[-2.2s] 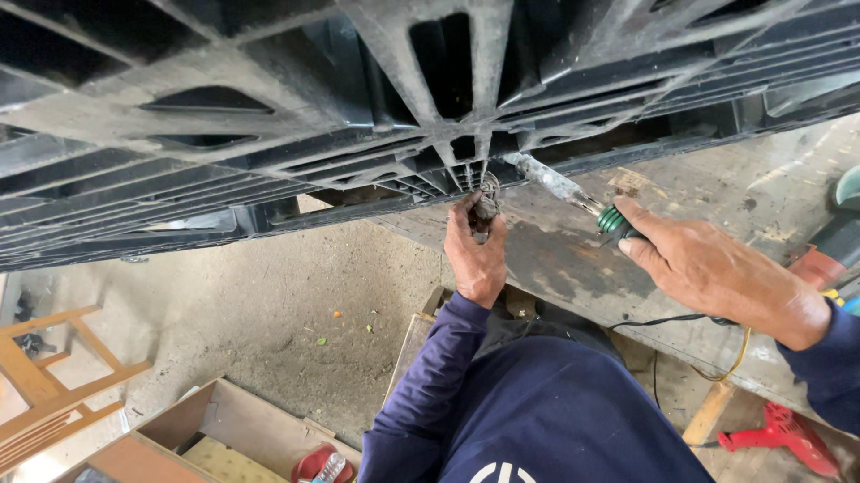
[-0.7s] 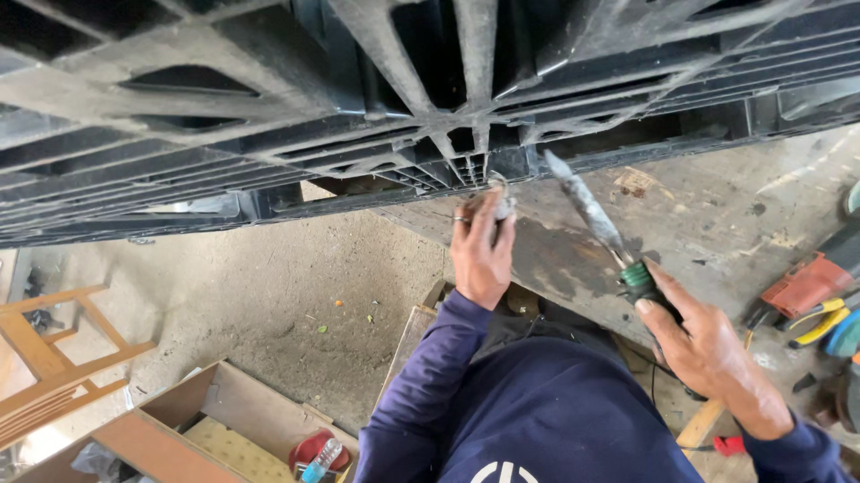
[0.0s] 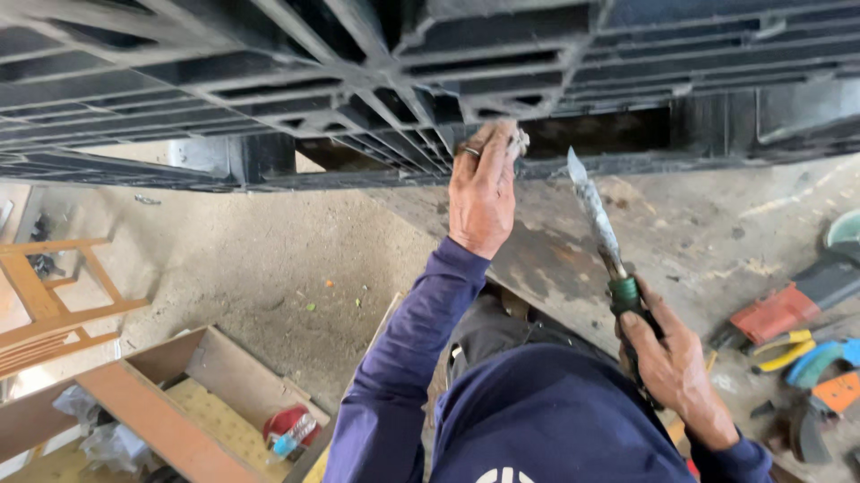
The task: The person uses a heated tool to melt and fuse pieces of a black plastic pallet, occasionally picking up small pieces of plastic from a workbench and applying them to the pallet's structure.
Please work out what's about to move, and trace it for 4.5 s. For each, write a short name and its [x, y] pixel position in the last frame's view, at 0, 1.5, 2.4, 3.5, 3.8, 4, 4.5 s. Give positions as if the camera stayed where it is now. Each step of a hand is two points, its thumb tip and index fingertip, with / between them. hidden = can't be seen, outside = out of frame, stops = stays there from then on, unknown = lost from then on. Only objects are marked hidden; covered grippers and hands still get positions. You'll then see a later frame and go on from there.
heated blade tool with green handle: [614, 268] [590, 276] [500, 271] [464, 268] [451, 264] stops
small dirty gray rag: [515, 141] hidden [415, 215] stops
left hand: [507, 159]/[509, 130] [450, 217]/[456, 194] [397, 199]/[393, 198] [421, 177]/[409, 189] [419, 179]/[408, 192] [421, 178]/[410, 191] [417, 178]/[404, 198]
right hand: [628, 321]/[633, 284] [601, 319]/[604, 281] [501, 315]/[519, 272] [477, 312]/[446, 287] [439, 297]/[429, 289] [432, 296]/[427, 291] [433, 291]/[427, 287]

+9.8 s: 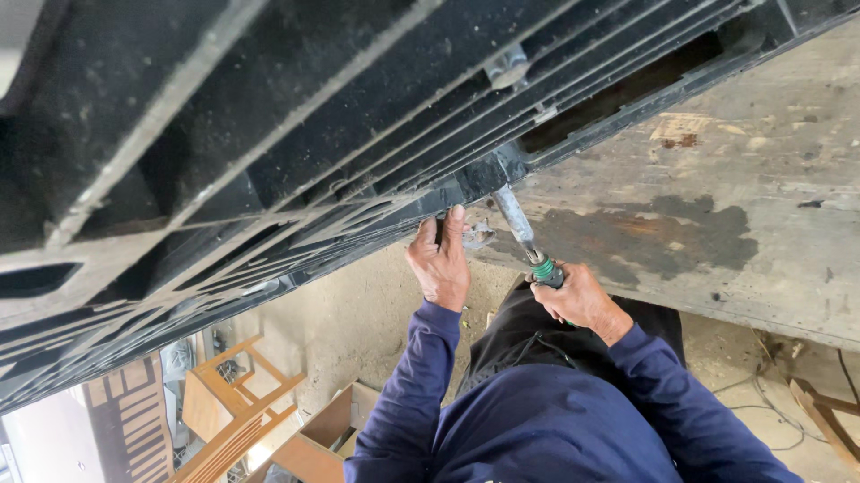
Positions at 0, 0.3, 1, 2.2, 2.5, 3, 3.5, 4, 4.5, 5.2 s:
heated blade tool with green handle: [535, 256] [535, 254] [531, 260] [537, 262] [552, 278] [604, 284] [589, 255] [562, 246] [554, 233] [589, 213]
small dirty gray rag: [477, 233] [477, 233] [477, 233] [477, 233] [477, 233] [477, 233] [465, 219] [470, 207] [462, 209] [480, 201]
left hand: [456, 211]/[458, 207] [455, 211]/[457, 212] [454, 214]/[453, 210] [457, 216]/[459, 216] [459, 216]/[460, 214] [462, 226]/[463, 215] [466, 194]/[477, 176] [471, 188]/[480, 175] [464, 194]/[478, 177] [492, 194]/[487, 175]
right hand: [535, 289]/[532, 287] [540, 287]/[536, 282] [538, 297]/[532, 290] [541, 296]/[537, 290] [559, 318]/[553, 309] [602, 331]/[624, 292] [613, 310]/[619, 255] [589, 296]/[589, 242] [586, 283]/[580, 223] [630, 261]/[621, 207]

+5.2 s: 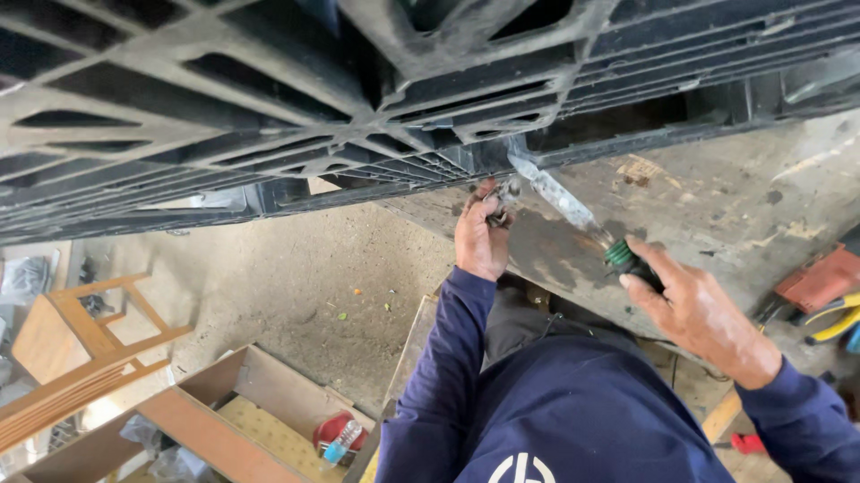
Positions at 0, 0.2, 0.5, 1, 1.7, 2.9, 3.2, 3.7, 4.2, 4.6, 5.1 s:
heated blade tool with green handle: [602, 239] [604, 231] [608, 205] [579, 231] [548, 248] [609, 259] [621, 253] [627, 249] [602, 249] stops
small dirty gray rag: [501, 203] [499, 203] [499, 209] [491, 213] [481, 201] [488, 153] [492, 155] [494, 201] [505, 197] [500, 198] [519, 227]
left hand: [491, 201]/[489, 183] [500, 214]/[491, 186] [494, 206]/[489, 193] [483, 206]/[476, 193] [497, 203]/[487, 192] [498, 194]/[502, 167] [505, 180]/[508, 154] [506, 229]/[509, 210] [492, 179]/[493, 177] [489, 179]/[491, 180] [500, 209]/[510, 201]
right hand: [627, 284]/[629, 240] [631, 278]/[632, 232] [639, 249]/[638, 203] [606, 276]/[608, 224] [566, 298]/[580, 244] [609, 307]/[627, 269] [628, 301]/[642, 262] [637, 299]/[647, 256] [612, 301]/[620, 260] stops

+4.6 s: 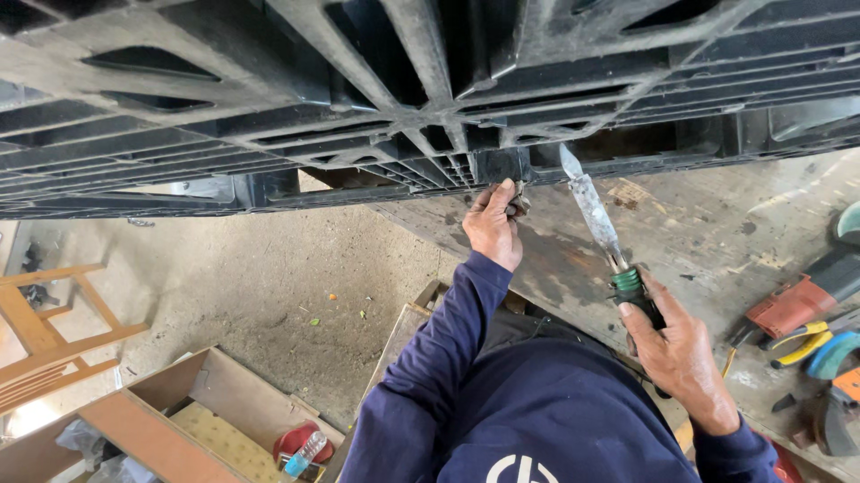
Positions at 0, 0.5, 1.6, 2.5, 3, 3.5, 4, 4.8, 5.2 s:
heated blade tool with green handle: [615, 260] [616, 264] [840, 347] outside outside outside outside outside outside
small dirty gray rag: [516, 203] [532, 232] [694, 292] outside stops
left hand: [506, 183]/[507, 184] [515, 213]/[524, 207] [817, 345]/[790, 340] outside outside outside outside outside outside
right hand: [626, 310]/[636, 270] [622, 313]/[633, 275] [802, 390]/[823, 362] outside outside outside outside outside outside

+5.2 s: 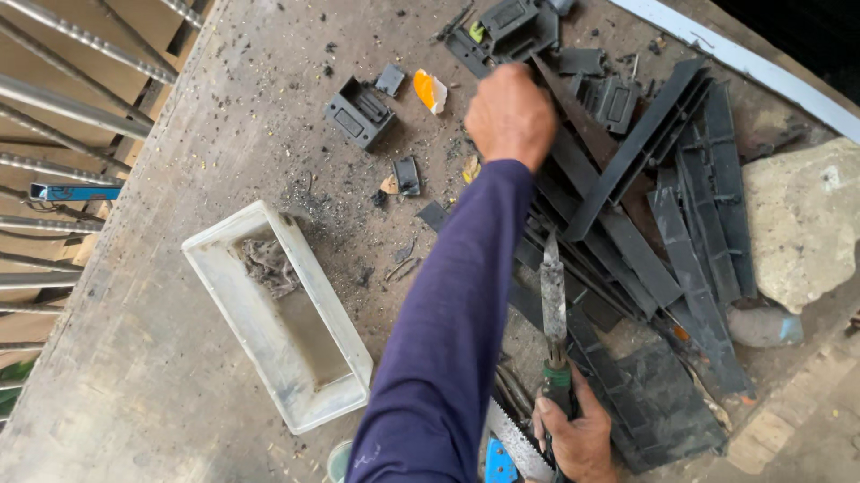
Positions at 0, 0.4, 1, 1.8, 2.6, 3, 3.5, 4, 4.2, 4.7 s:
heated blade tool with green handle: [556, 349] [567, 354] [622, 342] [658, 350] [650, 457] [581, 463] outside outside outside outside
rusty pruning saw with orange handle: [517, 443] [517, 443] [517, 443] [517, 443] [517, 443] [517, 443] [669, 453] [721, 464] [721, 464] hidden
jagged dark gray plastic scrap: [511, 140] [498, 138] [548, 183] [548, 183] hidden hidden hidden hidden hidden hidden
long black plastic strip: [521, 295] [521, 295] [592, 229] [473, 375] [473, 375] [473, 375] hidden hidden hidden hidden
left hand: [534, 86]/[528, 81] [477, 122]/[473, 119] [578, 220]/[560, 228] [559, 223]/[540, 219] [525, 395]/[509, 387] outside/[530, 433] outside outside outside outside
right hand: [539, 404]/[558, 359] [549, 404]/[566, 359] [597, 395]/[612, 354] [626, 404]/[641, 359] outside/[641, 465] outside/[589, 474] outside outside outside outside

